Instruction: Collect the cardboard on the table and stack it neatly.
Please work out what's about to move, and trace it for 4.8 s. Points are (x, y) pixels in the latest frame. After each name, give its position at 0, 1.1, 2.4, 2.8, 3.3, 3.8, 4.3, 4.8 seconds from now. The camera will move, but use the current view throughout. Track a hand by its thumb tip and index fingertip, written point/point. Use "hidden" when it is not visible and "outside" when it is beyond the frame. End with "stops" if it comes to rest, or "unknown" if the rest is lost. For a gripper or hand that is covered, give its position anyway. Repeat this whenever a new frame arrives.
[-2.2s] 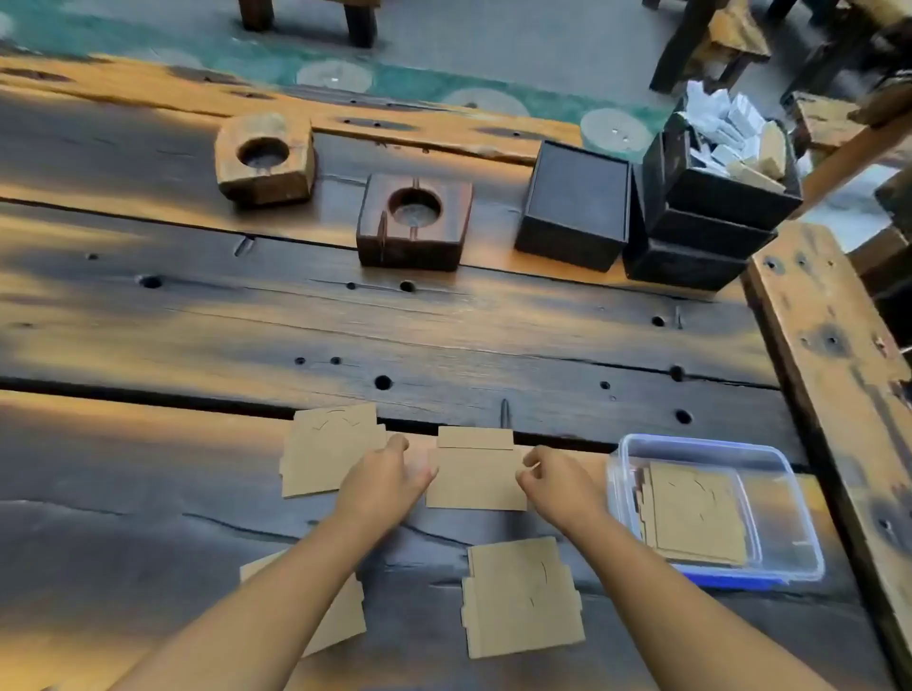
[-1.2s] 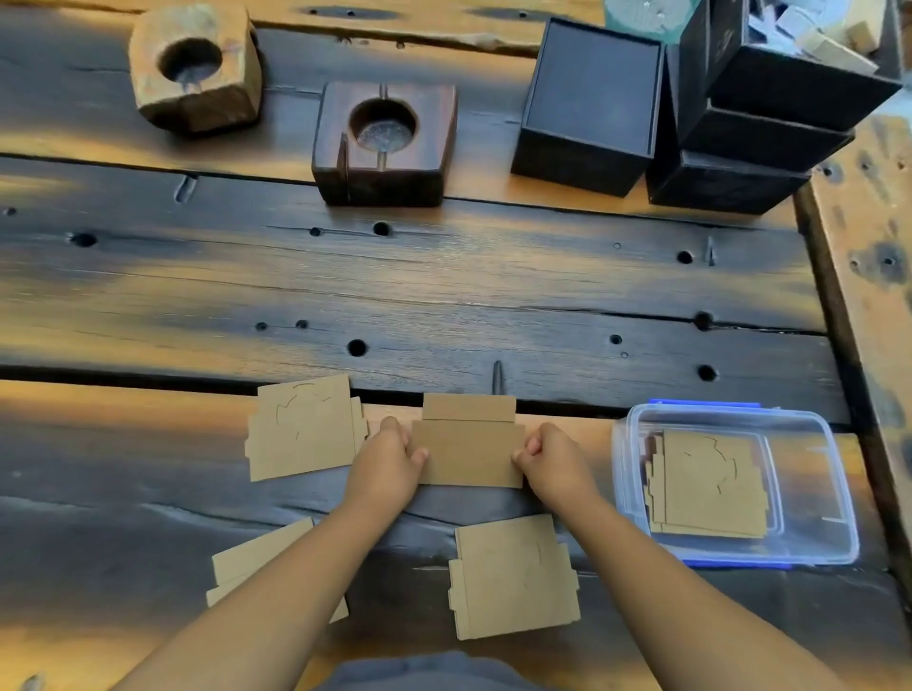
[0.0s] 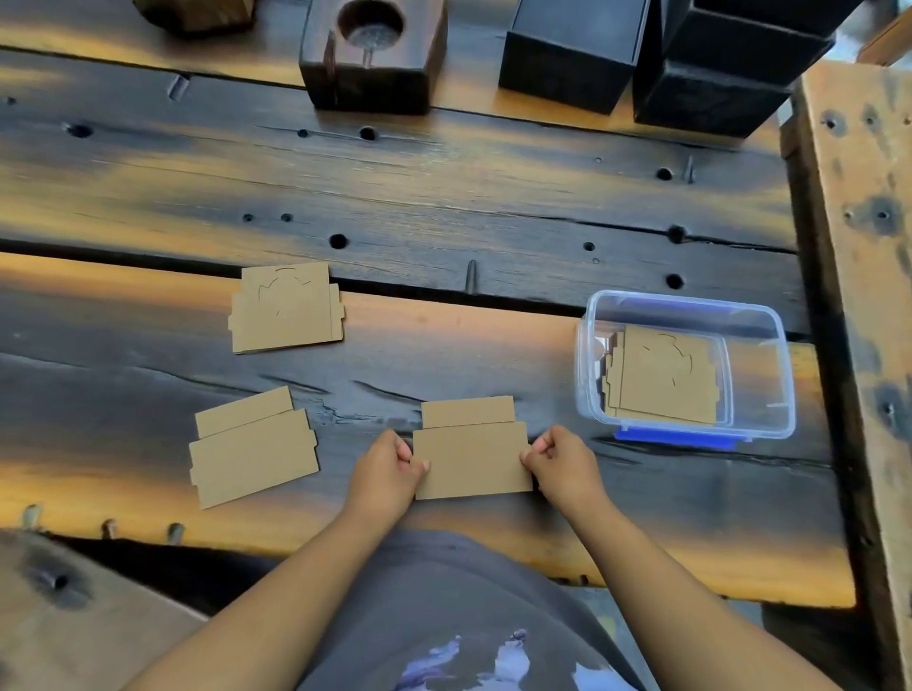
flat brown cardboard piece: (470, 449) (425, 427) (284, 302) (280, 314) (241, 399) (237, 441) (241, 447) (250, 445)
flat brown cardboard piece: (286, 308) (286, 308) (290, 335) (286, 350) hidden hidden hidden hidden
flat brown cardboard piece: (252, 447) (252, 447) (252, 447) (252, 447) (252, 447) (250, 480) hidden hidden
left hand: (423, 461)/(406, 463) (379, 441)/(362, 434) (246, 316)/(224, 307) (237, 326)/(229, 327) (193, 420)/(176, 416) (191, 461)/(172, 461) (199, 468)/(178, 469) (207, 465)/(184, 467)
right hand: (527, 452)/(535, 458) (477, 440)/(485, 437) (339, 301)/(345, 295) (325, 321)/(336, 306) (298, 398)/(307, 385) (298, 434)/(302, 423) (299, 437)/(307, 427) (300, 444)/(309, 430)

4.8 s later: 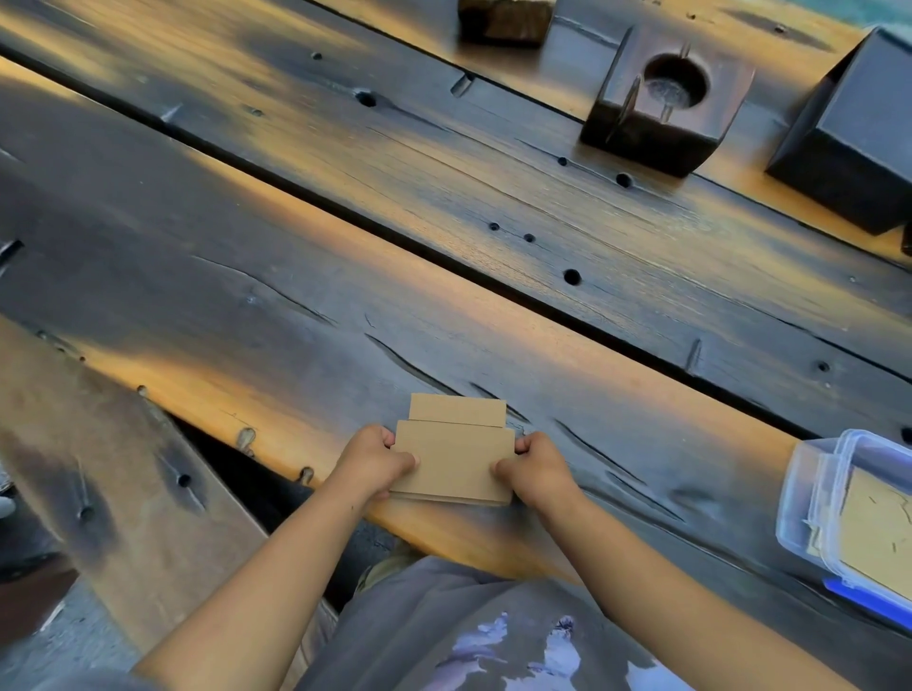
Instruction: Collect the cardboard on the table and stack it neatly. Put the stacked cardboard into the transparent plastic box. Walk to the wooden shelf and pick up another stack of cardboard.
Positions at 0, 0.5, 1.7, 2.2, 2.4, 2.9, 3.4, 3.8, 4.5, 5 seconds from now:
flat brown cardboard piece: (455, 449) (576, 437) outside outside outside (906, 543) outside outside outside hidden
left hand: (416, 454)/(399, 450) (538, 434)/(516, 420) outside/(903, 525) (903, 520)/(903, 523) (897, 531)/(864, 511) (875, 540)/(840, 527) (891, 544)/(856, 528) outside outside outside
right hand: (497, 464)/(506, 454) (616, 462)/(635, 454) outside outside outside outside outside outside outside unknown

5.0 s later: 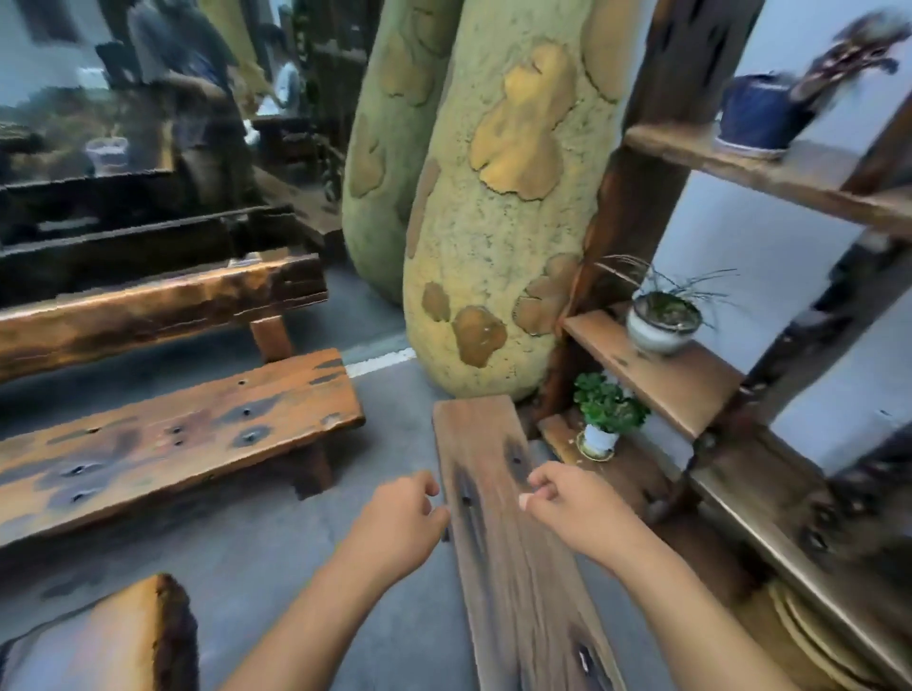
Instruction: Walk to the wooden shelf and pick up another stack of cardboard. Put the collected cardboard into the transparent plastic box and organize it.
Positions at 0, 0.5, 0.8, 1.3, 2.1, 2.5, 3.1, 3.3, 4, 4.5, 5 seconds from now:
left hand: (446, 498)/(438, 486) (761, 499)/(747, 489) (887, 448)/(876, 436) outside outside outside outside outside (794, 662)/(800, 645) outside unknown
right hand: (521, 498)/(534, 496) (859, 563)/(866, 562) outside outside outside outside outside outside outside outside outside

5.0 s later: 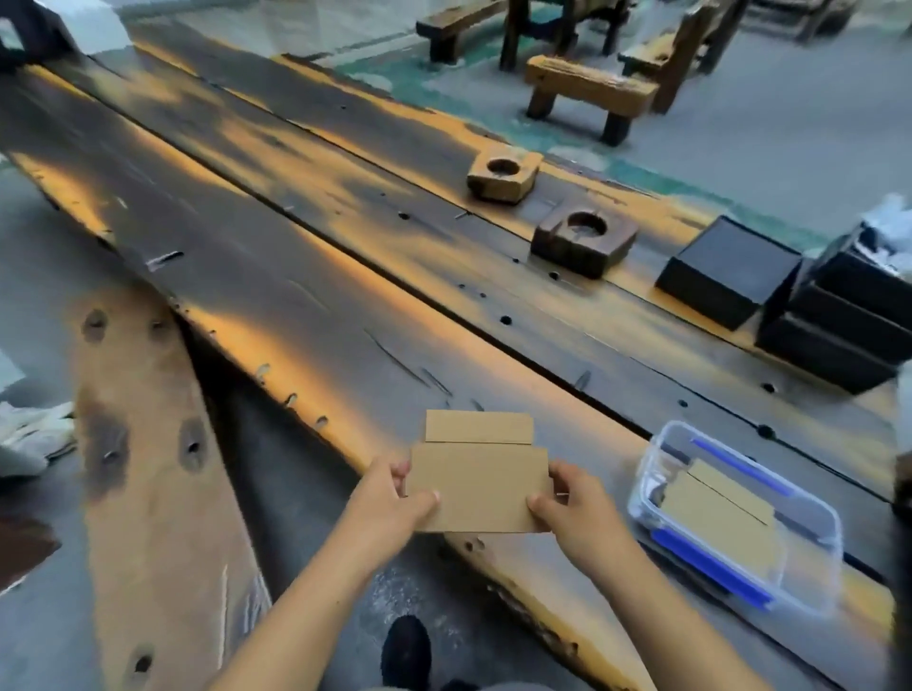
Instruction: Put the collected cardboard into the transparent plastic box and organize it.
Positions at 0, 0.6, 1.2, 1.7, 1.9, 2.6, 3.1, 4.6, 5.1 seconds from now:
thick stack of brown cardboard: (479, 473) (610, 496) (781, 507) (788, 498) (782, 493) (749, 506) (748, 509) (738, 515) (736, 517)
left hand: (438, 495)/(417, 478) (563, 489)/(545, 471) (721, 497)/(704, 481) (729, 487)/(723, 469) (725, 482)/(729, 462) (706, 494)/(702, 476) (704, 497)/(699, 479) (688, 502)/(682, 486) (690, 507)/(673, 479)
right hand: (534, 497)/(521, 474) (658, 556)/(658, 527) (828, 566)/(825, 550) (832, 551)/(825, 532) (824, 544)/(817, 527) (786, 546)/(786, 548) (787, 549)/(787, 552) (764, 553)/(778, 548) (767, 555)/(781, 554)

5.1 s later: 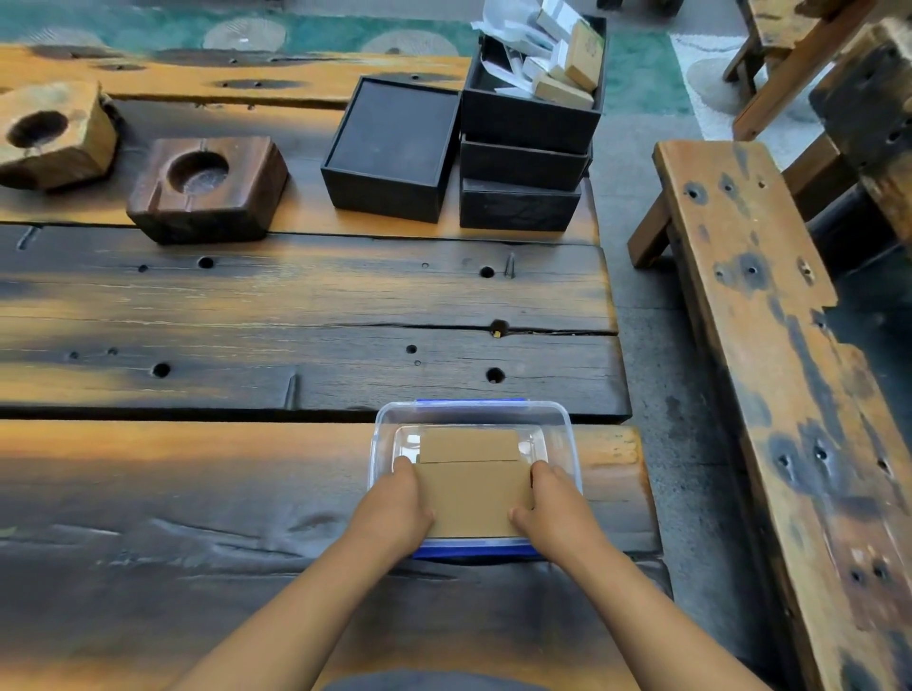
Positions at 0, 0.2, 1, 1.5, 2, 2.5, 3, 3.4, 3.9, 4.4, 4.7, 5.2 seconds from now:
thick stack of brown cardboard: (473, 486) (471, 486) (469, 484) (475, 484) (473, 488) (474, 496) (475, 495) (474, 497) (476, 497) (475, 503) (473, 506) (473, 489)
left hand: (430, 505)/(408, 476) (428, 506)/(408, 478) (452, 486)/(429, 463) (460, 496)/(432, 469) (460, 499)/(437, 474) (452, 506)/(434, 484) (453, 498)/(440, 475) (454, 506)/(438, 489) (455, 500)/(433, 475) (453, 520)/(433, 497) (454, 517)/(434, 490) (457, 498)/(429, 477)
right hand: (515, 502)/(528, 486) (513, 504)/(528, 487) (488, 480)/(513, 458) (480, 474)/(503, 463) (479, 468)/(489, 464) (490, 488)/(496, 456) (495, 490)/(513, 479) (492, 499)/(507, 487) (495, 499)/(513, 473) (487, 500)/(506, 486) (487, 504)/(504, 477) (487, 489)/(502, 460)

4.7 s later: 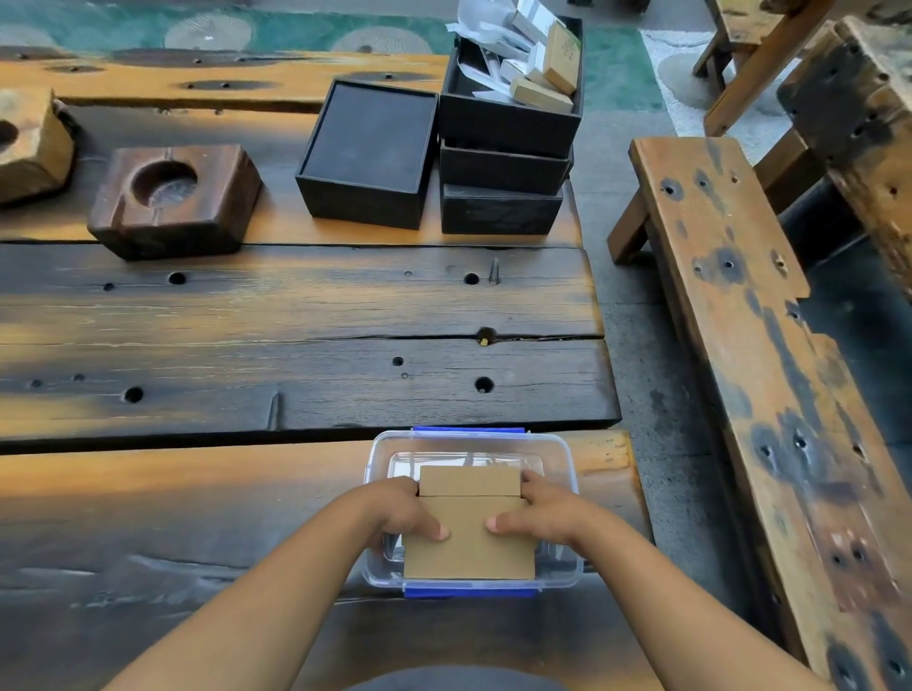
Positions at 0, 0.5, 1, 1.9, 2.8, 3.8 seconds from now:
thick stack of brown cardboard: (469, 523) (468, 506) (469, 501) (468, 501) (471, 503) (465, 492)
left hand: (450, 536)/(428, 507) (452, 517)/(422, 494) (452, 502)/(429, 490) (462, 505)/(428, 487) (437, 507)/(420, 480) (424, 516)/(424, 491)
right hand: (483, 522)/(498, 490) (482, 506)/(495, 473) (485, 496)/(504, 485) (471, 476)/(503, 461) (496, 489)/(517, 475) (490, 497)/(499, 486)

